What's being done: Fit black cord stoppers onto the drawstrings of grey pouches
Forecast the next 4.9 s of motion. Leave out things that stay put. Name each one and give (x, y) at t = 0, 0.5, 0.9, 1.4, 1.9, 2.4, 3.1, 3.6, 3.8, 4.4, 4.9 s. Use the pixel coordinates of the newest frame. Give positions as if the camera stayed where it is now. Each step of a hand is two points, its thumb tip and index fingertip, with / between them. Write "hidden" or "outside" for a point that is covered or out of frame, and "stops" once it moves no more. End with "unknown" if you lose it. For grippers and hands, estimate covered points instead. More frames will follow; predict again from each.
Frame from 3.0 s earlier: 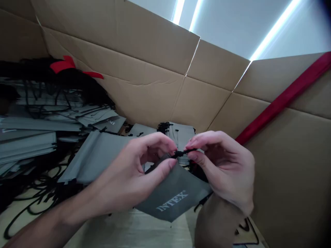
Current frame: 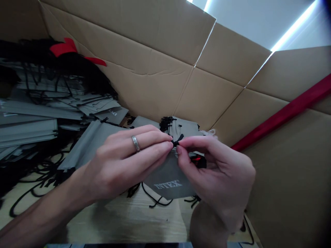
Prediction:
grey INTEX drawstring pouch: (168, 178) (162, 195) (167, 170) (170, 176) (166, 177) (166, 181) (162, 181) (163, 172) (164, 177) (163, 178) (162, 173)
left hand: (164, 153)/(172, 152) (167, 150)/(171, 152) (167, 155)/(170, 153) (165, 156)/(171, 154) (177, 160)/(180, 150) (172, 160)/(160, 179) (165, 163)/(156, 180) (164, 157)/(153, 174) (166, 160)/(161, 174) (162, 162)/(159, 177) (159, 157)/(159, 172)
right hand: (183, 148)/(180, 150) (186, 147)/(183, 155) (183, 153)/(178, 160) (184, 152)/(183, 158) (188, 149)/(194, 153) (170, 169)/(173, 151) (179, 171)/(184, 142) (178, 156)/(188, 143) (182, 154)/(190, 144) (168, 172)/(174, 162) (176, 162)/(181, 146)

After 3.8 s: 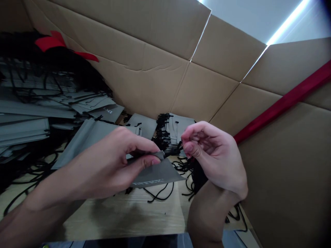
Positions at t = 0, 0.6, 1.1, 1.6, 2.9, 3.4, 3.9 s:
grey INTEX drawstring pouch: (158, 172) (157, 173) (156, 168) (158, 165) (157, 178) (157, 170) (150, 185)
left hand: (160, 155)/(155, 170) (156, 157)/(154, 173) (153, 153)/(154, 168) (156, 150)/(154, 166) (153, 158)/(155, 174) unknown
right hand: (174, 149)/(183, 139) (162, 167)/(168, 157) (169, 157)/(175, 141) (174, 134)/(182, 140) (174, 159)/(180, 139) (181, 142)/(184, 144) (181, 146)/(186, 149)

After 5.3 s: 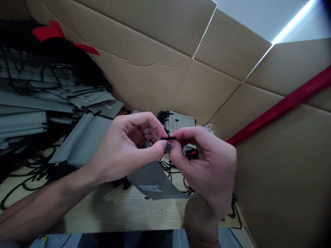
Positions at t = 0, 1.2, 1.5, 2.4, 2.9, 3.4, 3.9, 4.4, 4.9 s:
grey INTEX drawstring pouch: (150, 179) (157, 173) (147, 186) (156, 171) (155, 174) (152, 182) (157, 163) (158, 178) (160, 169)
left hand: (171, 150)/(168, 140) (170, 151)/(171, 154) (167, 152)/(165, 163) (162, 150)/(159, 161) (164, 150)/(161, 162) (165, 160)/(155, 177) (161, 145)/(161, 158) (175, 147)/(174, 141) (174, 151)/(173, 141)
right hand: (176, 140)/(170, 144) (177, 137)/(180, 138) (164, 166)/(167, 150) (171, 164)/(178, 138) (176, 140)/(181, 135) (165, 166)/(169, 162) (171, 154)/(182, 134) (175, 137)/(180, 137) (168, 143)/(175, 142)

